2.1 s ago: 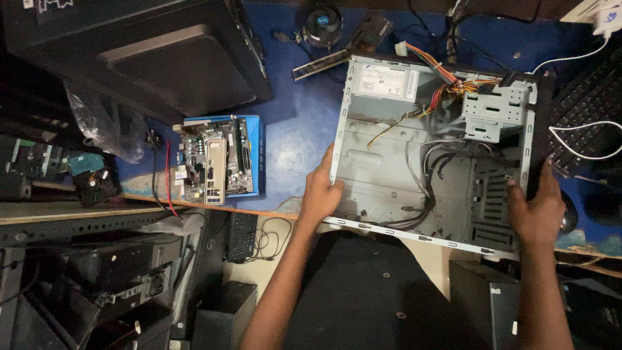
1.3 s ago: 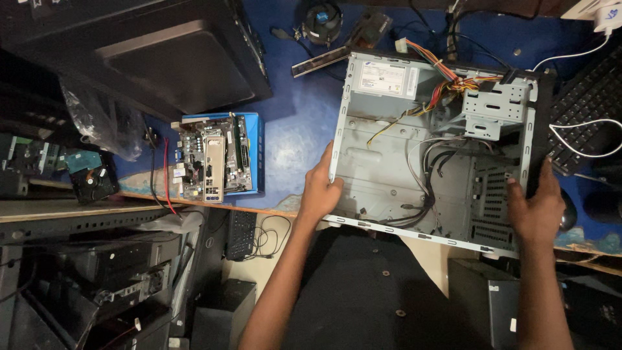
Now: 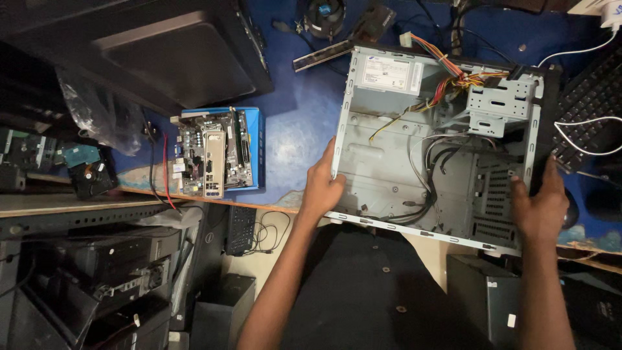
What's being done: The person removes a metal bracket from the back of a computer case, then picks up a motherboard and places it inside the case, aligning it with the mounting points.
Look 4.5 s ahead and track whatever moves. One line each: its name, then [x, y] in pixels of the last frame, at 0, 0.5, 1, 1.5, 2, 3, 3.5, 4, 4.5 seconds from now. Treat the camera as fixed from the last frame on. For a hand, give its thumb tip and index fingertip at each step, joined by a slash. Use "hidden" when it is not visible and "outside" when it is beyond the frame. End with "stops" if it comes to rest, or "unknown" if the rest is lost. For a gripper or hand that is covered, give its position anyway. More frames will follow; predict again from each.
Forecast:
open grey metal computer case: [437, 150] [438, 149] [436, 150] [430, 151] [425, 149] [406, 153] [421, 154] [434, 158] [435, 160]
silver metal I/O shield bracket: [215, 164] [215, 164] [217, 153] [235, 141] [301, 142] [294, 144] [328, 141] [333, 149] [336, 151]
left hand: [339, 177]/[334, 135] [230, 159]/[213, 147] [229, 171]/[217, 159] [236, 162]/[221, 148] [300, 147]/[305, 134] [304, 145]/[308, 131] [333, 147]/[341, 129] [338, 154]/[343, 134] [340, 158]/[344, 138]
right hand: [514, 178]/[553, 160] [518, 179]/[554, 161] [518, 178]/[556, 159] [517, 178]/[557, 159] [511, 177]/[547, 156] [355, 158]/[362, 143] [398, 182]/[400, 154] [405, 184]/[406, 157] [404, 185]/[406, 158]

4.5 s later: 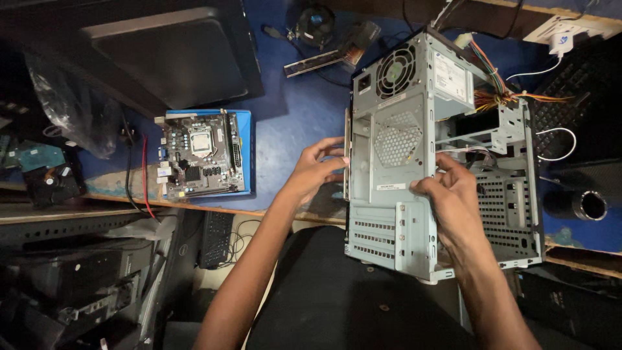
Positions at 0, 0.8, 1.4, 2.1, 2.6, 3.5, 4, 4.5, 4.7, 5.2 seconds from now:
open grey metal computer case: [443, 163] [441, 162] [440, 162] [437, 167] [436, 167] [417, 158] [382, 153] stops
silver metal I/O shield bracket: [347, 154] [352, 157] [358, 148] [383, 167] [369, 170] [316, 166] [311, 161] [315, 162] stops
left hand: [347, 161]/[347, 141] [357, 161]/[351, 144] [346, 159]/[346, 150] [330, 174]/[336, 167] [345, 177]/[339, 158] [317, 159]/[317, 154] [310, 158]/[308, 151] [310, 160]/[310, 152] stops
right hand: [414, 187]/[414, 161] [410, 187]/[411, 159] [410, 187]/[409, 160] [345, 188]/[346, 171] [378, 176]/[382, 173] [345, 173]/[337, 160] [331, 183]/[335, 160] [339, 184]/[342, 161] stops

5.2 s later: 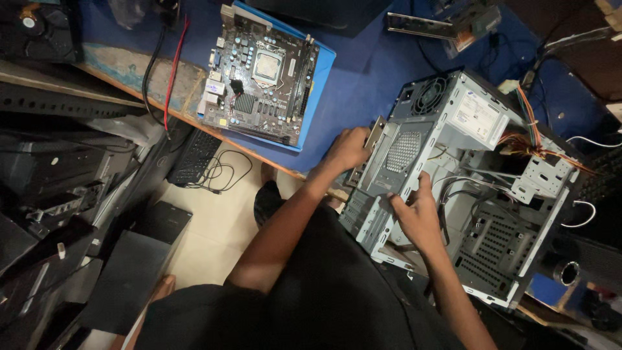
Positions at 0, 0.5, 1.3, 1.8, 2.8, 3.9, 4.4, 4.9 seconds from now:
open grey metal computer case: [459, 187] [458, 186] [453, 184] [453, 186] [451, 183] [452, 178] [443, 171] [445, 171]
silver metal I/O shield bracket: [367, 151] [373, 147] [377, 154] [379, 155] [381, 153] [364, 138] [370, 140] [371, 138]
left hand: [367, 148]/[371, 138] [371, 148]/[373, 139] [382, 148]/[373, 156] [377, 149]/[375, 139] [381, 146]/[378, 139] [363, 145]/[360, 133] [367, 148]/[367, 135] [366, 147]/[367, 131]

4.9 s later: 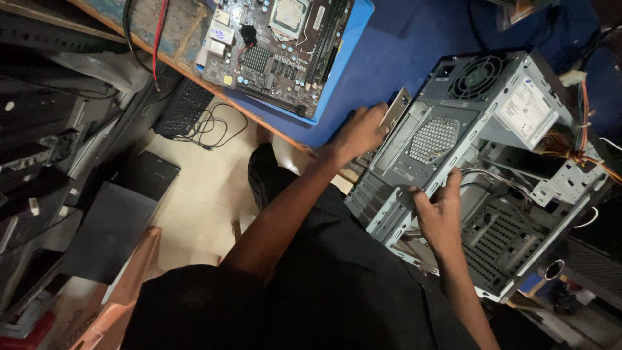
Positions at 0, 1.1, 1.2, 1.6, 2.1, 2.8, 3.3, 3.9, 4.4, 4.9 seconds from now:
silver metal I/O shield bracket: [390, 119] [392, 117] [393, 117] [391, 117] [395, 119] [400, 132] stops
left hand: [385, 129]/[387, 111] [387, 128]/[388, 116] [388, 126]/[389, 113] [388, 129]/[388, 117] [391, 129]/[393, 110] [402, 134]/[401, 127] [405, 134]/[406, 114] [405, 133]/[399, 128] [386, 149]/[394, 137] [387, 164]/[387, 147]
right hand: [418, 189]/[436, 167] [417, 185]/[438, 161] [416, 185]/[437, 161] [416, 186]/[436, 163] [416, 184]/[437, 160] [416, 183]/[436, 158] [414, 182]/[433, 157] [411, 183]/[433, 158] [412, 183]/[435, 158] [411, 183]/[436, 153]

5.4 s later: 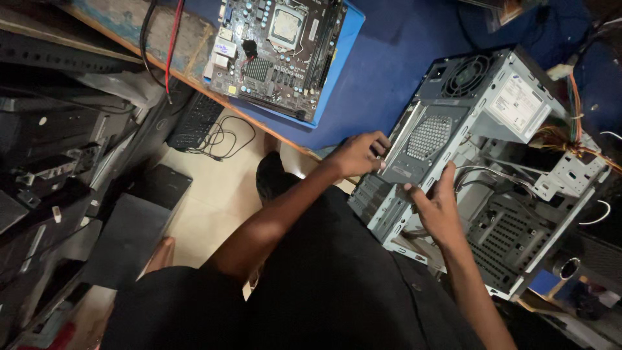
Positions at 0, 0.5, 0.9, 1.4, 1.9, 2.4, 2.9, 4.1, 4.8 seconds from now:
open grey metal computer case: [479, 170] [475, 170] [475, 175] [472, 176] [470, 178] [472, 176] [471, 180] [482, 191] [482, 191]
silver metal I/O shield bracket: [401, 132] [398, 134] [399, 137] [392, 138] [395, 136] [394, 137] [393, 141] [509, 165] [419, 165]
left hand: [383, 167]/[386, 147] [382, 166]/[379, 154] [383, 166]/[380, 161] [366, 185]/[381, 162] [390, 149]/[405, 116] [395, 135]/[406, 119] [397, 139]/[404, 111] [464, 189]/[496, 162] [453, 182]/[448, 162]
right hand: [409, 184]/[430, 161] [407, 184]/[427, 155] [407, 180]/[425, 158] [407, 184]/[422, 157] [405, 181]/[421, 155] [428, 143]/[431, 131] [423, 150]/[420, 145] [504, 220]/[514, 182] [427, 155]/[428, 150]

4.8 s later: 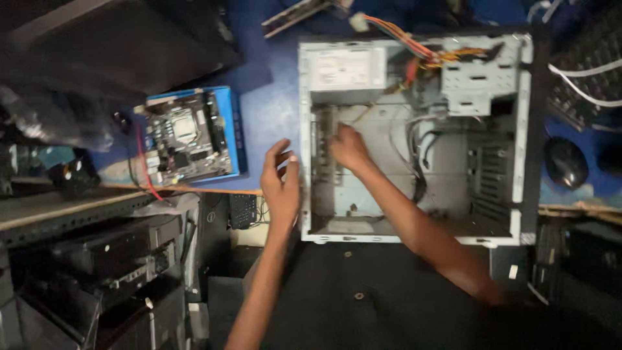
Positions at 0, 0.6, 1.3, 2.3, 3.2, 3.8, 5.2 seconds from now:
open grey metal computer case: [416, 141] [404, 140] [403, 140] [404, 138] [397, 145] [394, 142] [389, 140]
silver metal I/O shield bracket: [333, 148] [318, 141] [310, 142] [308, 135] [308, 137] [308, 134] [313, 137]
left hand: [292, 160]/[286, 145] [299, 158]/[302, 145] [300, 155]/[305, 144] [305, 148]/[304, 135] [309, 166]/[307, 146] [310, 154]/[306, 142] [312, 150]/[308, 142]
right hand: [331, 136]/[335, 130] [317, 142]/[318, 135] [308, 137]/[311, 132] [305, 136]/[305, 124] [311, 148]/[306, 110] [319, 156]/[307, 112] [311, 166]/[306, 131]

